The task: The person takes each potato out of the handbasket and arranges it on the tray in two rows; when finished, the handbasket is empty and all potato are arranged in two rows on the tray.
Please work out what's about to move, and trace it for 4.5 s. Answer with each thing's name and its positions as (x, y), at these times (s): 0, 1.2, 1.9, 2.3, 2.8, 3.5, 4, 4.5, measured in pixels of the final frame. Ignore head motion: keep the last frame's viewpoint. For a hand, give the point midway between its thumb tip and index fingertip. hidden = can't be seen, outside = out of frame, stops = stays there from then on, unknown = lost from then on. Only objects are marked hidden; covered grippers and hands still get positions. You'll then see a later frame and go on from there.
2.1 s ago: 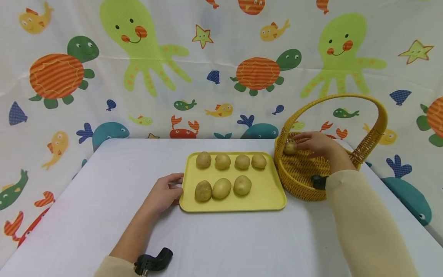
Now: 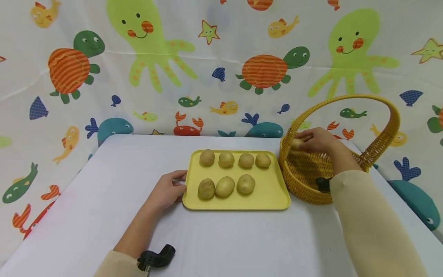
yellow potato: (297, 144) (303, 136) (305, 144) (306, 146) (306, 151) (297, 159) (285, 167) (274, 174)
right hand: (293, 143) (300, 135) (302, 142) (303, 145) (305, 150) (296, 158) (283, 167) (271, 175)

